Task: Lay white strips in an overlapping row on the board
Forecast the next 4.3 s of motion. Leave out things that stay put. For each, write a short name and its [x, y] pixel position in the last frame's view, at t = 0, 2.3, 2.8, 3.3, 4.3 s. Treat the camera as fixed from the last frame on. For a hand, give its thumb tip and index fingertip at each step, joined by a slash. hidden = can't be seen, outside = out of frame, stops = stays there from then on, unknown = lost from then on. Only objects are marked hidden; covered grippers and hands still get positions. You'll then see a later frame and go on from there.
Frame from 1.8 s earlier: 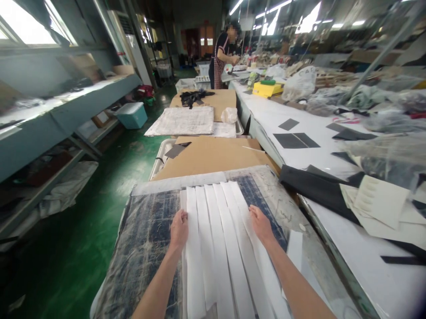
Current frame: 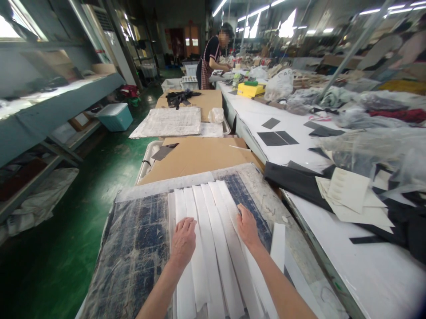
right hand: [239, 215]/[236, 206] outside unknown

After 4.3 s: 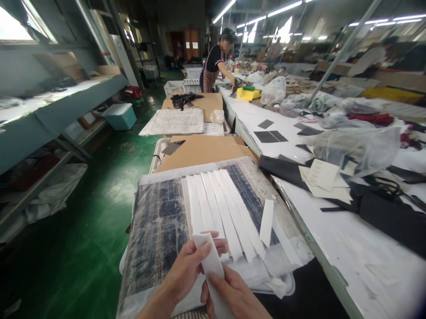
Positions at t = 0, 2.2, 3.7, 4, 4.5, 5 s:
long white strip: [214, 275] [239, 300] [231, 289] [215, 289] [188, 268] [209, 290]
left hand: [209, 242]/[216, 235] [239, 294]/[247, 273] [180, 221]/[192, 220] [214, 250]/[223, 251] [195, 274]/[207, 263] [209, 274]/[220, 261]
right hand: [211, 269]/[204, 287] outside/[234, 300] [229, 291]/[217, 297] outside unknown

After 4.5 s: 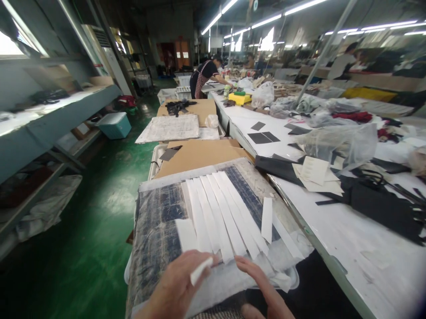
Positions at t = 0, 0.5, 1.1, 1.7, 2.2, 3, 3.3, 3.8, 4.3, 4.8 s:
long white strip: [198, 264] [219, 283] [222, 293] [221, 285] [226, 306] [222, 294] [231, 287] [224, 288] [230, 314] [223, 275]
left hand: [205, 269]/[215, 258] [218, 268]/[227, 257] [219, 273]/[224, 260] [212, 262]/[221, 258] [225, 279]/[228, 260] [176, 219]/[179, 219] [205, 260]/[220, 258] [220, 269]/[222, 249] [227, 287]/[230, 270] [220, 255]/[223, 249]

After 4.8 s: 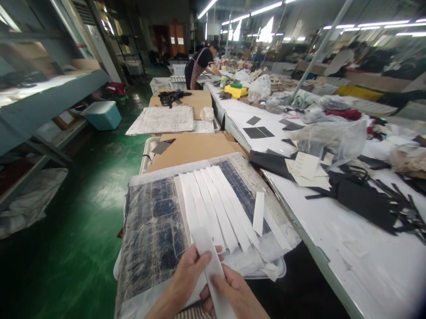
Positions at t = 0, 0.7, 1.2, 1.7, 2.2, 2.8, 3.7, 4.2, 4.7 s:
long white strip: [214, 270] [219, 260] [214, 253] [220, 242] [229, 236] [226, 229] [213, 220] stops
short white strip: [259, 213] [259, 213] [259, 213] [259, 213] [259, 213] [259, 213] [259, 212] [258, 214] [228, 226]
left hand: [211, 250]/[214, 244] [210, 231]/[211, 223] [213, 229]/[211, 226] [221, 224]/[216, 219] [231, 232]/[227, 225] [226, 221]/[225, 227] [213, 215]/[213, 209] [214, 220]/[214, 211] [198, 238]/[197, 227]
right hand: [213, 270]/[204, 276] [217, 249]/[211, 254] [214, 245]/[210, 252] [225, 241]/[224, 244] [238, 223]/[233, 224] [243, 215]/[243, 213] [263, 214]/[266, 213] [258, 210]/[263, 212] [229, 213]/[228, 215]

